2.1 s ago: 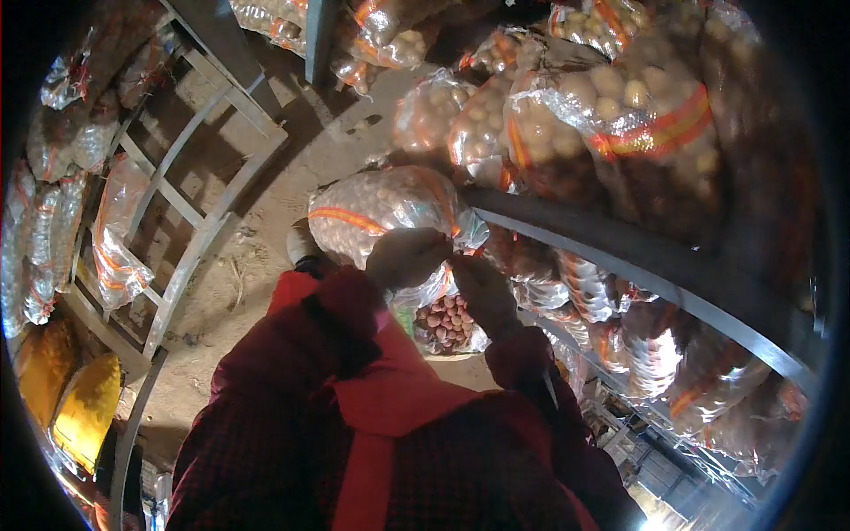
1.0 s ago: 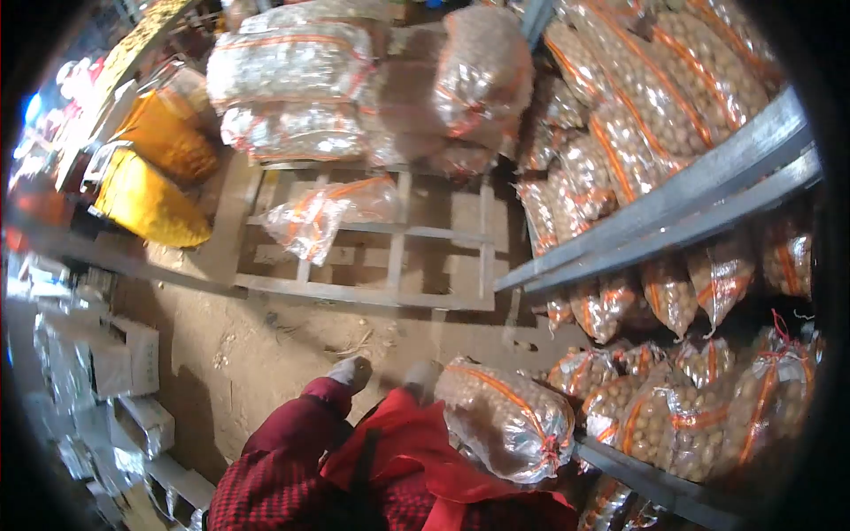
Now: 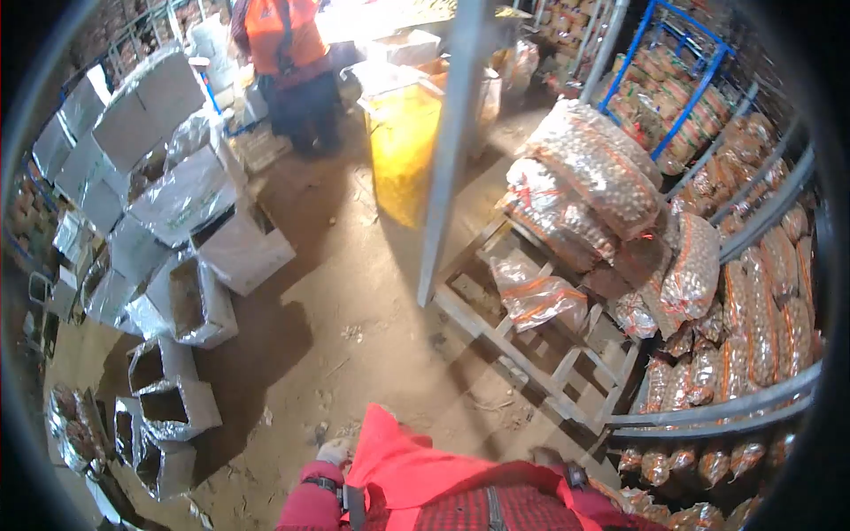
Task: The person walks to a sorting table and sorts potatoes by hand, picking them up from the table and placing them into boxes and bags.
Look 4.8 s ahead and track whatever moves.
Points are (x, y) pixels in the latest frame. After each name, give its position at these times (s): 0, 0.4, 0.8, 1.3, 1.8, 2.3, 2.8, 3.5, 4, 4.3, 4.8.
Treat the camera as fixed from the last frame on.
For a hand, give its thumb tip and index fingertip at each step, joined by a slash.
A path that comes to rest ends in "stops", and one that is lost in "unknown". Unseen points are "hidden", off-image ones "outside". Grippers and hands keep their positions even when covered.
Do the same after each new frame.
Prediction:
left hand: (347, 439)/(352, 445) (316, 384)/(323, 390) (283, 280)/(289, 292) (309, 207)/(310, 212) (371, 106)/(370, 96) (387, 109)/(384, 101) (374, 124)/(372, 115) (397, 98)/(387, 93) (489, 68)/(488, 60) (491, 67)/(495, 61) (487, 75)/(489, 75)
right hand: (528, 454)/(530, 455) (441, 335)/(434, 338) (396, 222)/(392, 225) (418, 194)/(414, 195) (428, 146)/(427, 149) (481, 140)/(481, 142) (561, 116)/(571, 111) (565, 109)/(567, 110) (563, 104)/(567, 104) (561, 89)/(564, 91) (540, 79)/(541, 79)

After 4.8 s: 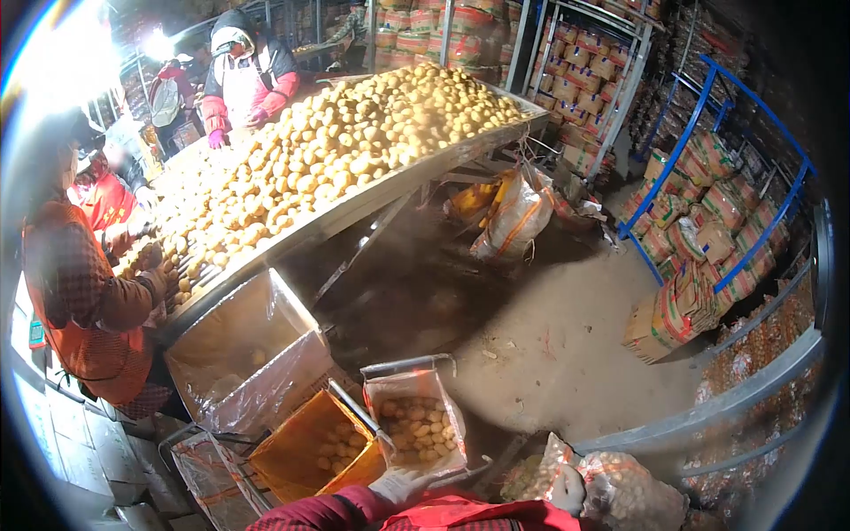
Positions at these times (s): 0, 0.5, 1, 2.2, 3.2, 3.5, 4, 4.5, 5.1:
left hand: (424, 496)/(433, 477) (416, 482)/(408, 460) (402, 488)/(384, 468) (467, 357)/(443, 353) (371, 261)/(350, 251) (330, 219)/(311, 204) (308, 203)/(293, 191) (256, 207)/(244, 190) (287, 160)/(261, 157)
right hand: (557, 475)/(560, 467) (502, 429)/(500, 429) (514, 391)/(512, 392) (522, 294)/(519, 298) (392, 171)/(384, 173) (362, 156)/(352, 159) (355, 149)/(349, 161) (301, 151)/(294, 160) (274, 145)/(264, 159)

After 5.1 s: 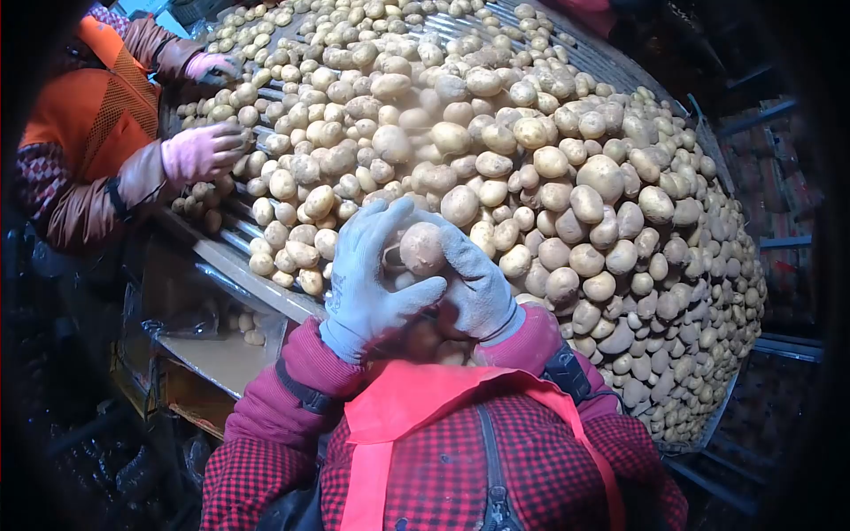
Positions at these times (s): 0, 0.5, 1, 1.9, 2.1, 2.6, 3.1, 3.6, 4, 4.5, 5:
round pinkish potato: (421, 247) (424, 259) (427, 252) (409, 259) (318, 337) (271, 372) (278, 325) (279, 323) (287, 314) (264, 330) (255, 366)
oval pale potato: (392, 143) (392, 143) (340, 151) (229, 327) (256, 323) (236, 355) (218, 404) (216, 425) (239, 455) hidden hidden
left hand: (438, 284)/(407, 204) (381, 168)/(368, 127) (310, 132)/(340, 124) (228, 345)/(216, 313) (229, 327)/(249, 310) (224, 363)/(229, 326) (217, 407)/(202, 393) (202, 437)/(206, 421) (228, 466)/(230, 454) (240, 473)/(237, 475) (273, 373)/(239, 337)
right hand: (454, 224)/(404, 222) (454, 225)/(402, 230) (457, 222)/(409, 222) (414, 248)/(388, 228) (305, 318)/(298, 304) (253, 346)/(253, 349) (260, 296)/(254, 309) (259, 297)/(258, 303) (266, 292)/(264, 294) (249, 302)/(250, 315) (248, 339)/(241, 346)

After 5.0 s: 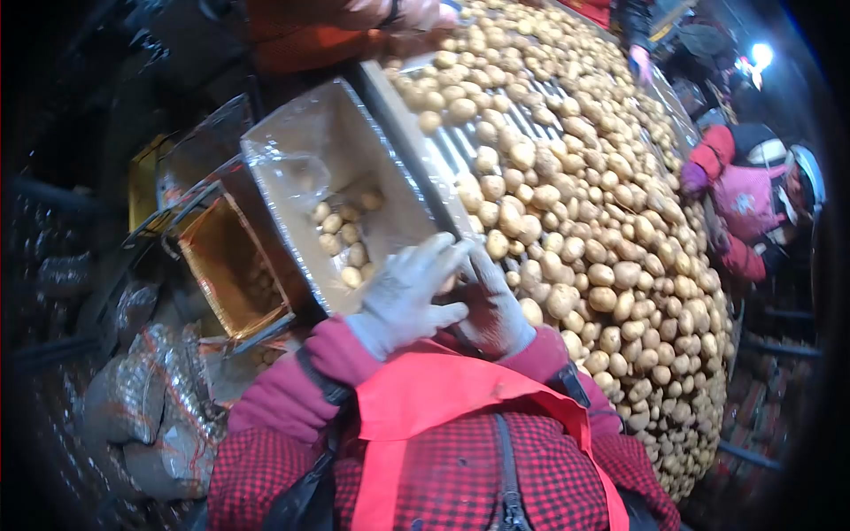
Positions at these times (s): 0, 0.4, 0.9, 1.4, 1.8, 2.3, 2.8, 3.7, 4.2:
round pinkish potato: (448, 283) (336, 230) hidden hidden hidden hidden hidden hidden hidden
oval yellow potato: hidden hidden hidden hidden hidden hidden (435, 155) (227, 281) hidden
left hand: (454, 301)/(460, 247) (336, 227)/(327, 207) (524, 238)/(544, 188) (545, 161)/(558, 139) (592, 123)/(576, 109) (571, 141)/(577, 126) (422, 132)/(431, 130) (217, 277)/(213, 273) (264, 254)/(262, 251)
right hand: (478, 257)/(442, 255) (500, 270)/(468, 260) (578, 291)/(551, 273) (617, 265)/(599, 243) (606, 265)/(587, 246) (600, 265)/(590, 242) (600, 259)/(583, 242) (586, 257)/(574, 240) (584, 255)/(572, 239)

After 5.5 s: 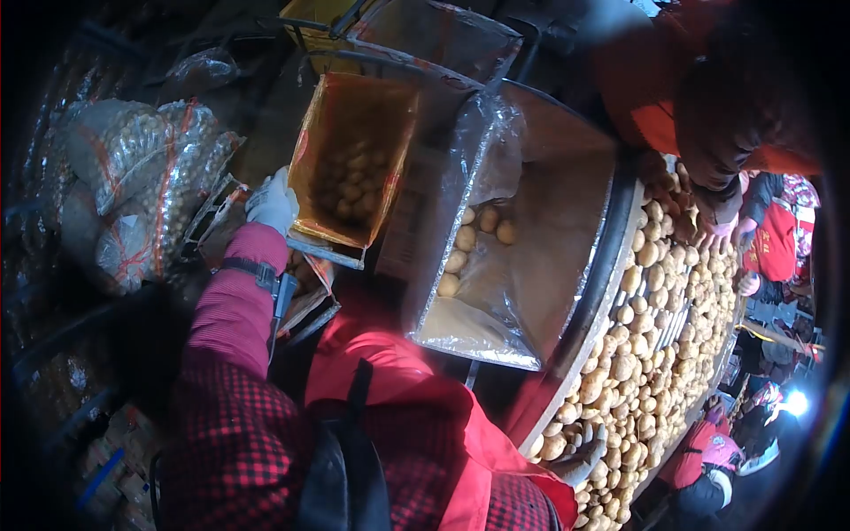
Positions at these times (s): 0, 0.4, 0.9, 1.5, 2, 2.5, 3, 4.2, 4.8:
left hand: (288, 190)/(282, 172) (336, 183)/(335, 150) (631, 481)/(656, 484) (633, 483)/(646, 480) (670, 449)/(680, 446) (674, 417)/(675, 407) (681, 355)/(681, 335) (627, 393)/(657, 389) (675, 344)/(696, 336)
right hand: (603, 442)/(602, 425) (605, 438)/(600, 426) (627, 508)/(637, 498) (627, 493)/(641, 494) (622, 484)/(634, 478) (621, 484)/(632, 477) (613, 474)/(622, 467) (623, 454)/(634, 444) (623, 449)/(636, 442)

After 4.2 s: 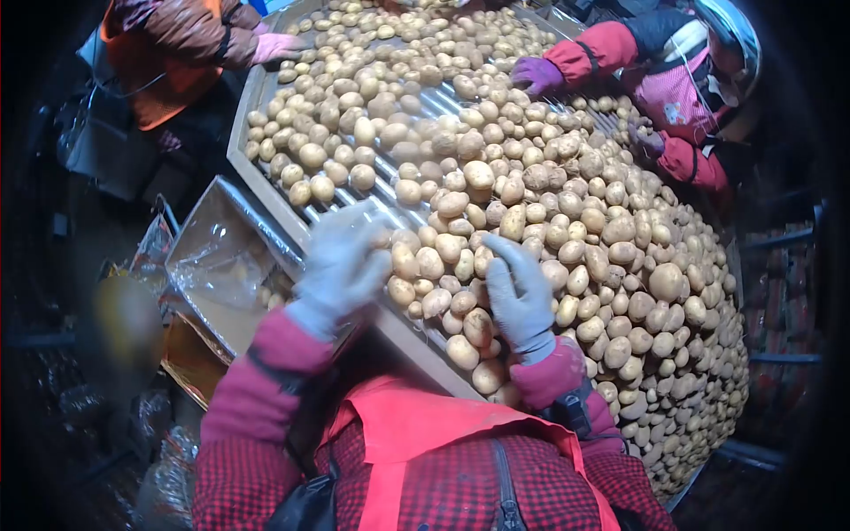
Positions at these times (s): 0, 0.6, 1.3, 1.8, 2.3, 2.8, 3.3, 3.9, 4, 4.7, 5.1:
left hand: (377, 255)/(387, 210) (443, 120)/(447, 84) (422, 145)/(433, 123) (359, 215)/(375, 182) unknown
right hand: (493, 265)/(489, 242) (502, 254)/(501, 231) (493, 256)/(489, 235) (486, 253)/(483, 234) (479, 271)/(473, 257) (477, 260)/(477, 240) (475, 258)/(477, 239) (473, 263)/(476, 243) stops

